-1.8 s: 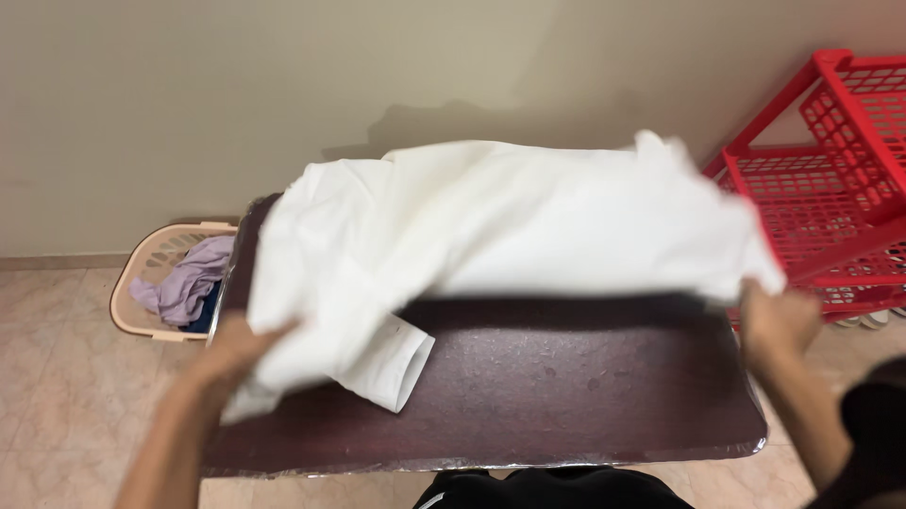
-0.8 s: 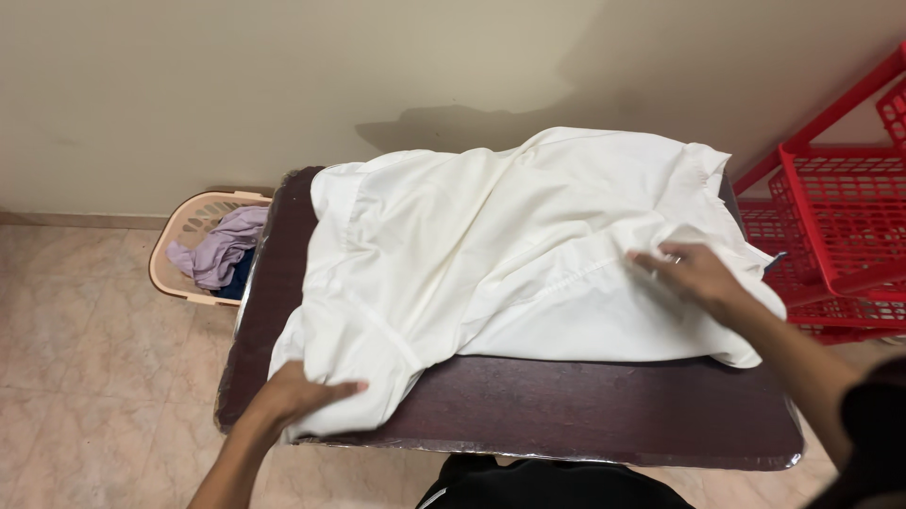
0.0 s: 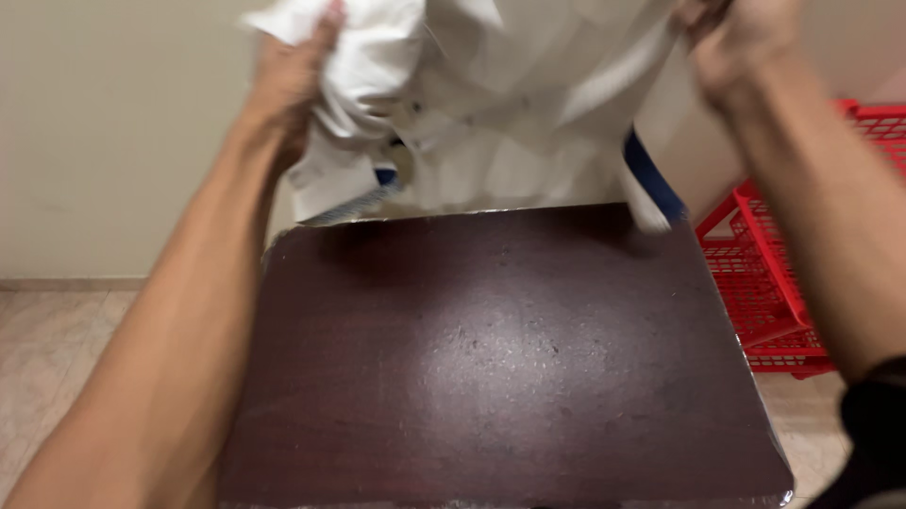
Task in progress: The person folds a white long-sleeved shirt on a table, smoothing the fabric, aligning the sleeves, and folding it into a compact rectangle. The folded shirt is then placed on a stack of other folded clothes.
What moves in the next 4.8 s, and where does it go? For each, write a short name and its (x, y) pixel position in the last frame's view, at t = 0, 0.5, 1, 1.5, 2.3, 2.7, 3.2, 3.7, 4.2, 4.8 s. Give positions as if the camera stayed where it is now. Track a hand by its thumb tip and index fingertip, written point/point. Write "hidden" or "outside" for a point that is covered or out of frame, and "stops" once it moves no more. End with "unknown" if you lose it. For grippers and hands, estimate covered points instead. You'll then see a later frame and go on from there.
white long-sleeved shirt: (488, 99) (493, 260) (479, 307) (459, 281) (455, 339) (469, 332) (431, 328) (460, 326) (452, 325) (463, 328)
left hand: (337, 16)/(342, 31) (237, 367)/(218, 370) (292, 347)/(257, 363) (212, 329)/(215, 329) (227, 477)/(194, 493) (397, 346)/(383, 320) (566, 275)/(552, 281) (549, 272)/(556, 288) (568, 272)/(571, 284) (635, 332)/(637, 322)
right hand: (722, 37)/(696, 67) (728, 313)/(726, 327) (682, 407)/(689, 431) (747, 342)/(737, 355) (709, 447)/(740, 463) (648, 310)/(679, 326) (588, 353)/(603, 348) (587, 277)/(621, 245) (694, 287)/(707, 291) (574, 231)/(606, 221)

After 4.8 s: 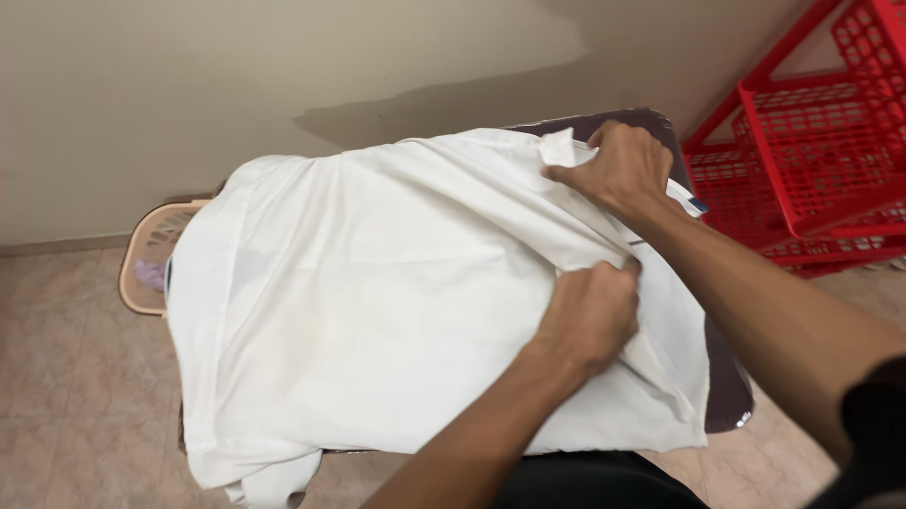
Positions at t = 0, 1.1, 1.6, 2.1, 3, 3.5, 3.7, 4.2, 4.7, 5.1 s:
white long-sleeved shirt: (425, 297) (453, 282) (449, 277) (453, 276) (460, 283) (465, 283) (466, 281) (453, 272) (445, 254) (454, 283)
left hand: (619, 295)/(623, 281) (347, 314)/(307, 290) (288, 353)/(241, 365) (295, 357)/(249, 367) (244, 397)/(219, 411) (252, 395)/(229, 410) (254, 399)/(230, 417) (253, 400)/(239, 417) (227, 359)/(220, 372) (222, 463)/(234, 486)
right hand: (553, 169)/(595, 153) (656, 307)/(679, 299) (665, 335)/(662, 353) (674, 328)/(707, 348) (717, 411)/(725, 425) (723, 437)/(741, 455) (740, 425)/(764, 447) (605, 316)/(665, 270) (594, 293)/(654, 236) (616, 354)/(694, 306)

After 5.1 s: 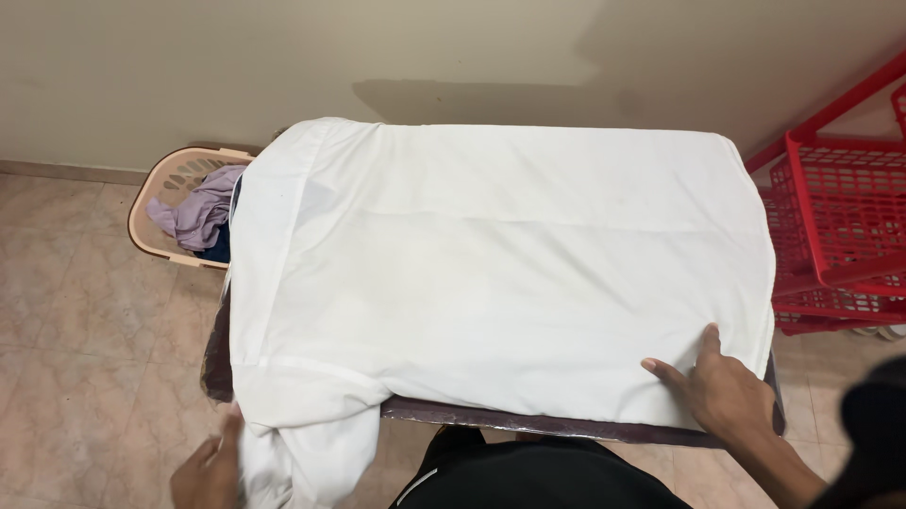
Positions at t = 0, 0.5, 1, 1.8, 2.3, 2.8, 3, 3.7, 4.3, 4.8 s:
white long-sleeved shirt: (495, 271) (490, 278) (489, 275) (488, 276) (495, 265) (492, 263) (484, 273) (481, 271) (487, 273) (477, 279)
left hand: (227, 415)/(232, 442) (251, 400)/(235, 406) (325, 398)/(320, 409) (279, 376)/(251, 394) (283, 382)/(275, 401) (277, 406)/(237, 421) (274, 426)/(240, 416) (259, 386)/(260, 412) (262, 414)/(247, 427) (260, 404)/(251, 398)
right hand: (645, 364)/(722, 331) (644, 368)/(720, 335) (641, 365)/(716, 333) (719, 409)/(773, 422) (728, 411)/(754, 444) (743, 419)/(748, 447) (746, 426)/(746, 456) (754, 423)/(741, 445) (749, 424)/(752, 452) (735, 441)/(739, 466)

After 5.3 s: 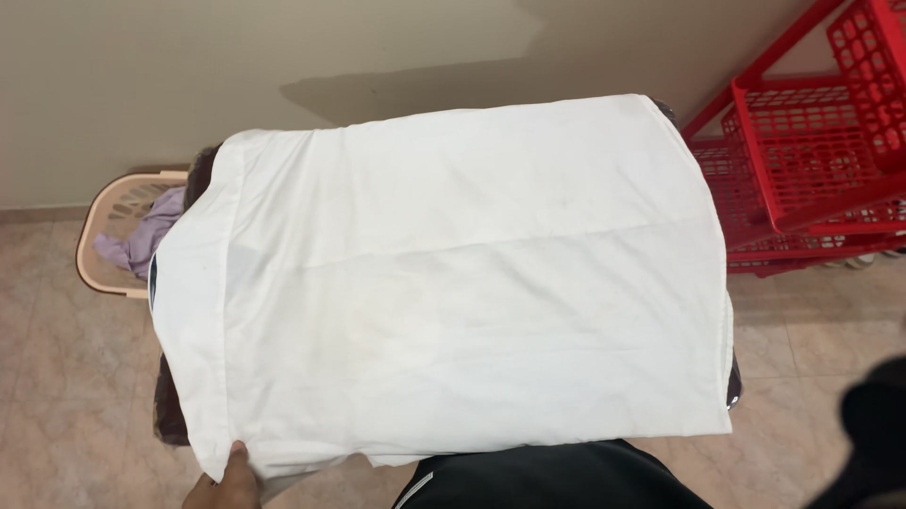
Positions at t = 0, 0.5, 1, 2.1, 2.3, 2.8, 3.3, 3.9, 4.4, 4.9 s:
white long-sleeved shirt: (442, 280) (459, 280) (465, 275) (434, 242) (430, 249) (417, 254) (434, 254) (419, 253) stops
left hand: (241, 441)/(231, 439) (230, 423)/(227, 434) (228, 438)/(234, 458) (231, 308)/(191, 311) (228, 376)/(179, 398) (219, 388)/(225, 409) (232, 281)/(235, 279) (316, 392)/(316, 362) (319, 300)/(300, 278) (328, 290)/(337, 296)
right hand: (743, 412)/(746, 445) (736, 398)/(753, 443) (709, 409)/(748, 436) (683, 276)/(660, 287) (680, 272)/(663, 302) (417, 450)/(420, 418) (336, 428)/(366, 439) (327, 323)/(331, 323) (361, 485)/(343, 388) (518, 213)/(542, 199)

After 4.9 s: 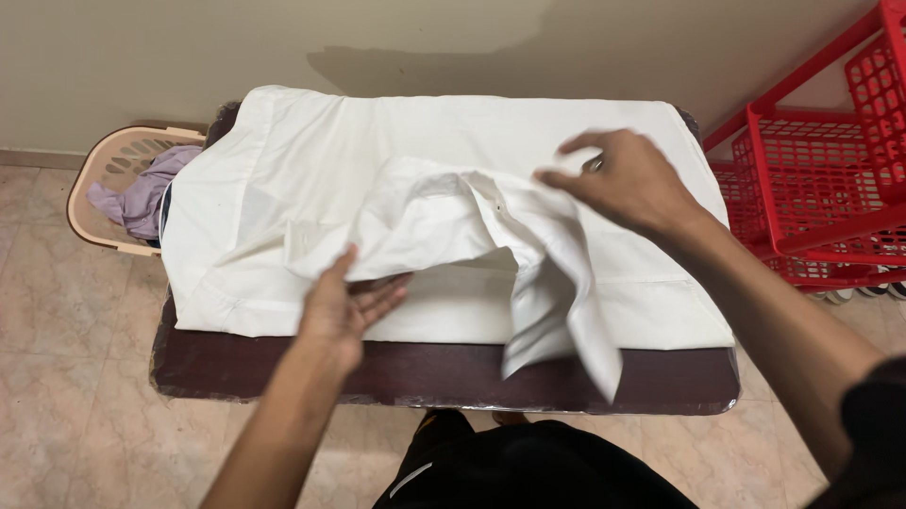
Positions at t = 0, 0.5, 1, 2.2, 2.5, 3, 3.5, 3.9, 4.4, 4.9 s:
white long-sleeved shirt: (446, 226) (463, 217) (468, 218) (468, 213) (461, 207) (457, 214) (458, 220) (456, 224) (458, 215) (453, 213)
left hand: (353, 247)/(355, 259) (380, 255)/(379, 288) (545, 279)/(530, 299) (646, 297)/(633, 281) (671, 241)/(633, 246) (581, 210)/(570, 191) (265, 223)/(272, 268) (219, 255)/(235, 257) (228, 288)/(230, 284) (251, 254)/(268, 268)
right hand: (549, 185)/(569, 178) (635, 289)/(682, 269) (678, 251)/(679, 273) (684, 253)/(678, 274) (704, 256)/(682, 248) (682, 253)/(678, 256) (688, 247)/(685, 258) (797, 211)/(792, 245) (784, 241)/(775, 254) (722, 284)/(733, 306)

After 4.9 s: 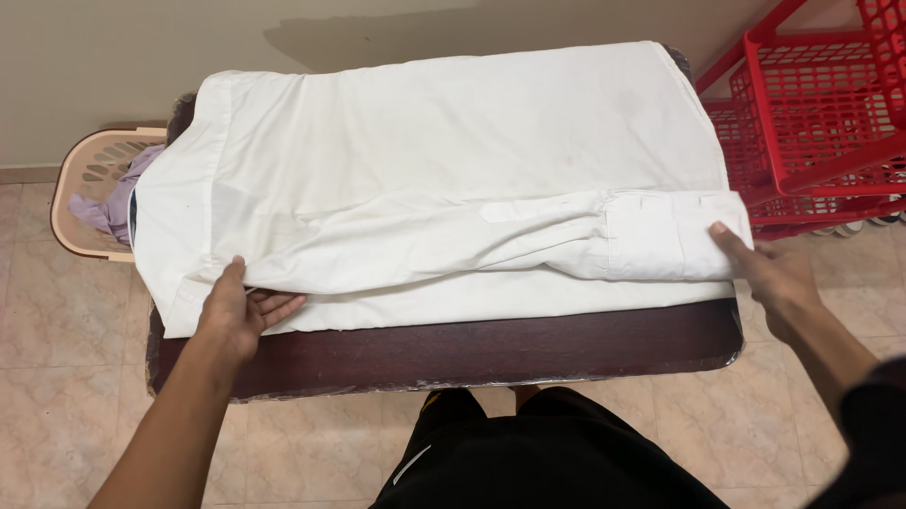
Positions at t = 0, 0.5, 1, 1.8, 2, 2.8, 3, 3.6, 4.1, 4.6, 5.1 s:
white long-sleeved shirt: (432, 195) (429, 196) (432, 194) (437, 190) (433, 189) (450, 175) (447, 176) (441, 195) (442, 194) (423, 200) (427, 201)
left hand: (235, 262)/(257, 273) (210, 259)/(240, 262) (225, 281)/(226, 300) (665, 167)/(653, 150) (686, 157)/(663, 165) (692, 196)/(689, 209) (712, 176)/(682, 210) (651, 222)/(653, 198) (272, 279)/(278, 307) (191, 299)/(195, 300) (290, 268)/(267, 243)
right hand: (720, 235)/(734, 256) (803, 185)/(799, 176) (744, 228)/(745, 219) (748, 229)/(757, 231) (744, 229)/(748, 233) (747, 220)/(740, 235) (737, 226)/(733, 241) (721, 214)/(744, 234) (724, 217)/(720, 236) (778, 214)/(760, 236) (735, 218)/(738, 231)

